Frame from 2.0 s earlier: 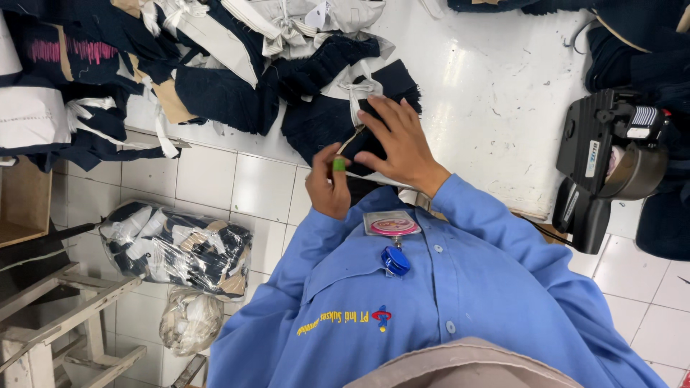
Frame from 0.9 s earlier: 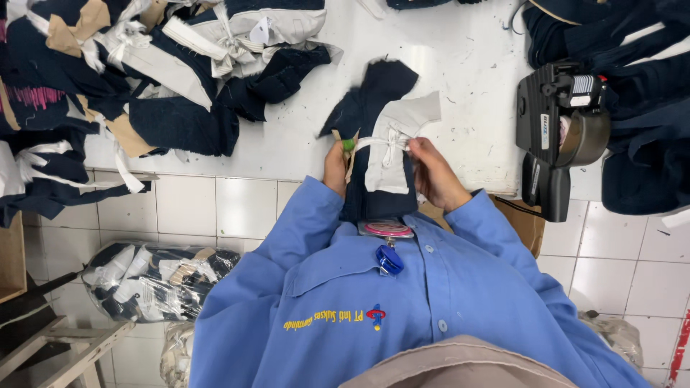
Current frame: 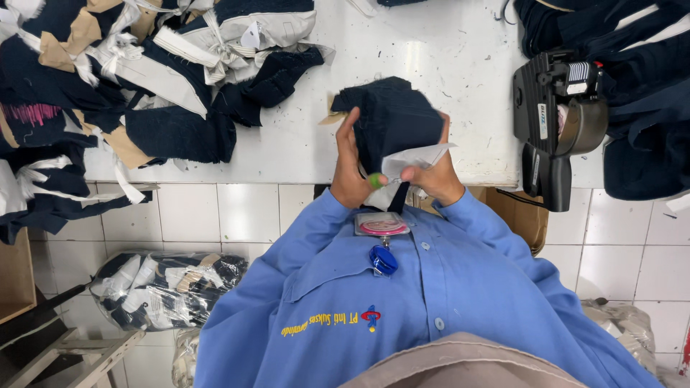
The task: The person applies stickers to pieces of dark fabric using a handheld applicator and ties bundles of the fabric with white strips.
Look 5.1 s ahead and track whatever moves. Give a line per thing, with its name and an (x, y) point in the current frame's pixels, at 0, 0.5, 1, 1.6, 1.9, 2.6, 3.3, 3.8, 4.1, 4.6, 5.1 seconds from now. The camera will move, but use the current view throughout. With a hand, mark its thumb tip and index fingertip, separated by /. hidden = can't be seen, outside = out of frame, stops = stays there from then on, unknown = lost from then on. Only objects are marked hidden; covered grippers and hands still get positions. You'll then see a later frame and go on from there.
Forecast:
tied bundle of dark fabric pieces: (392, 138) (374, 136) (342, 120) (341, 122) (342, 124) (335, 117) (335, 115) (386, 132) (378, 129) (377, 131) (367, 129)
black handheld sticker applicator: (556, 116) (556, 116) (556, 116) (556, 116) (556, 116) (556, 116) (556, 116) (556, 116) (556, 116) (558, 125) (558, 130)
left hand: (388, 188)/(352, 116) (377, 131)/(314, 91) (312, 105)/(284, 100) (305, 114)/(279, 113) (296, 119)/(304, 102) (294, 121)/(270, 122) (310, 128)/(279, 114) (308, 99)/(337, 85) (303, 125)/(283, 106) (394, 175)/(436, 133) (380, 159)/(383, 124)
right hand: (395, 180)/(423, 114) (442, 152)/(399, 105) (400, 169)/(389, 150) (430, 164)/(398, 141) (409, 174)/(404, 153) (402, 155)/(408, 155) (435, 145)/(430, 133) (441, 168)/(434, 136) (432, 188)/(425, 184) (613, 156)/(601, 146) (602, 153)/(589, 141)

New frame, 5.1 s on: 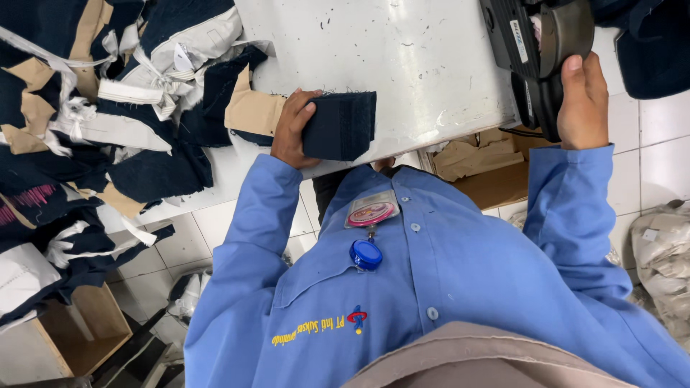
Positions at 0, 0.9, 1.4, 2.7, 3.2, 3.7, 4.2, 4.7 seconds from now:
tied bundle of dark fabric pieces: (302, 121) (312, 98) (312, 98) (312, 98) (309, 101) (310, 94) (302, 106) (294, 109)
black handheld sticker applicator: (537, 43) (449, 95) (435, 113) (432, 109) (449, 115) (453, 115) (453, 123) (434, 149)
left hand: (333, 145)/(314, 111) (412, 160)/(414, 141) (413, 155)/(412, 159) (405, 189)/(401, 165) (367, 152)/(386, 109) (384, 121)/(377, 101) (363, 144)/(367, 138) (350, 141)/(357, 139)
right hand: (576, 62)/(565, 50) (566, 121)/(476, 99) (540, 127)/(469, 105) (486, 132)/(427, 107) (505, 138)/(438, 162) (470, 192)/(485, 179) (475, 193)/(485, 180) (450, 206)/(462, 183)

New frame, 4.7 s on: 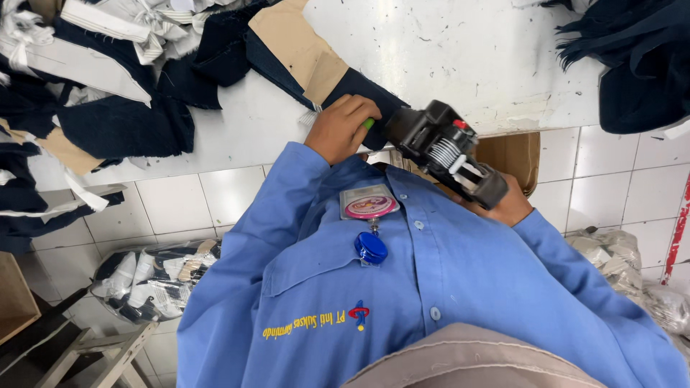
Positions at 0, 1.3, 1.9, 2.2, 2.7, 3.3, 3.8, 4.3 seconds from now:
left hand: (370, 127)/(379, 125) (382, 133)/(393, 124) (384, 138)/(391, 123) (387, 140)/(391, 125) (385, 133)/(391, 126) (384, 133)/(390, 126) (384, 128)/(391, 123) (391, 128)/(393, 121)
right hand: (452, 207)/(465, 186) (450, 202)/(457, 187) (453, 209)/(463, 188) (469, 206)/(473, 191) (455, 207)/(464, 190) (456, 207)/(466, 176) (452, 209)/(462, 180) (454, 201)/(460, 177)

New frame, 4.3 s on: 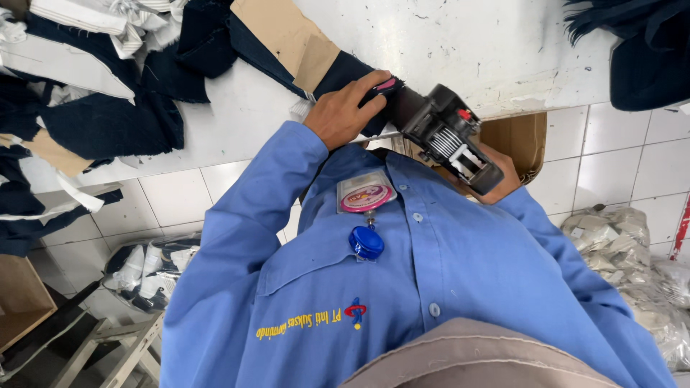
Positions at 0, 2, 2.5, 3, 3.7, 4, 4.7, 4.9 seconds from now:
left hand: (384, 113)/(386, 105) (372, 106)/(382, 106) (383, 114)/(384, 107) (383, 112)/(384, 107) (366, 104)/(378, 108) (368, 102)/(376, 107) (368, 113)/(381, 109) (367, 104)/(380, 105)
right hand: (454, 188)/(460, 162) (480, 193)/(483, 174) (457, 187)/(467, 164) (457, 186)/(468, 153) (455, 187)/(463, 158) (455, 186)/(465, 160) (458, 183)/(466, 149) (454, 184)/(462, 154)

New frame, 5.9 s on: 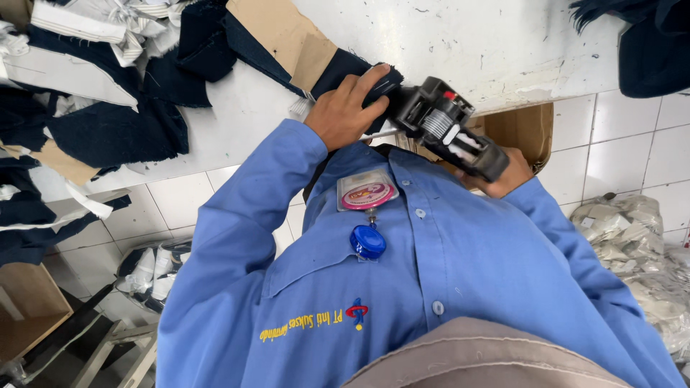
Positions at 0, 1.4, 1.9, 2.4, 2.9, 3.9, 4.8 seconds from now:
black handheld sticker applicator: (444, 124) (445, 124) (449, 118) (444, 124) (486, 56) stops
left hand: (367, 110)/(384, 106) (365, 103)/(378, 108) (364, 109)/(381, 106) (363, 102)/(371, 105) (363, 102)/(361, 99) (365, 114)/(373, 109) (377, 125)/(377, 105)
right hand: (458, 181)/(464, 150) (454, 179)/(466, 162) (460, 176)/(466, 147) (454, 180)/(465, 162) (484, 130)/(555, 70) (397, 105)/(401, 103) (394, 105)/(398, 101)

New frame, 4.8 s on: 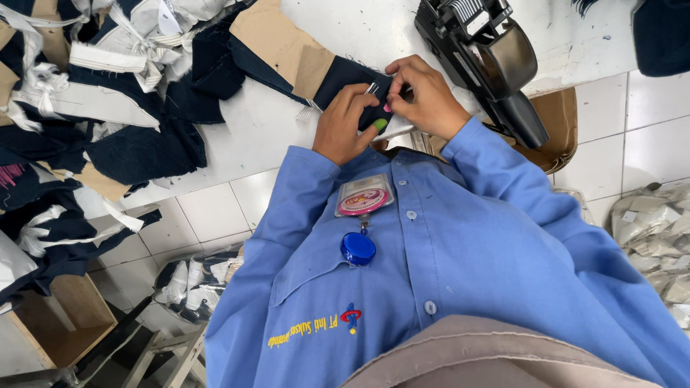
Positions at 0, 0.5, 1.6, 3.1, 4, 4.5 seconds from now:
black handheld sticker applicator: (481, 52) (481, 52) (458, 109) (440, 124) (436, 123) (445, 123)
left hand: (378, 127)/(376, 107) (372, 108)/(365, 85) (370, 110)/(384, 104) (372, 115)/(381, 105) (366, 115)/(375, 105) (365, 119)/(374, 109)
right hand: (393, 106)/(395, 102) (400, 122)/(407, 98) (469, 168)/(485, 148) (469, 186)/(481, 167) (466, 177)/(470, 153) (470, 183)/(480, 165)

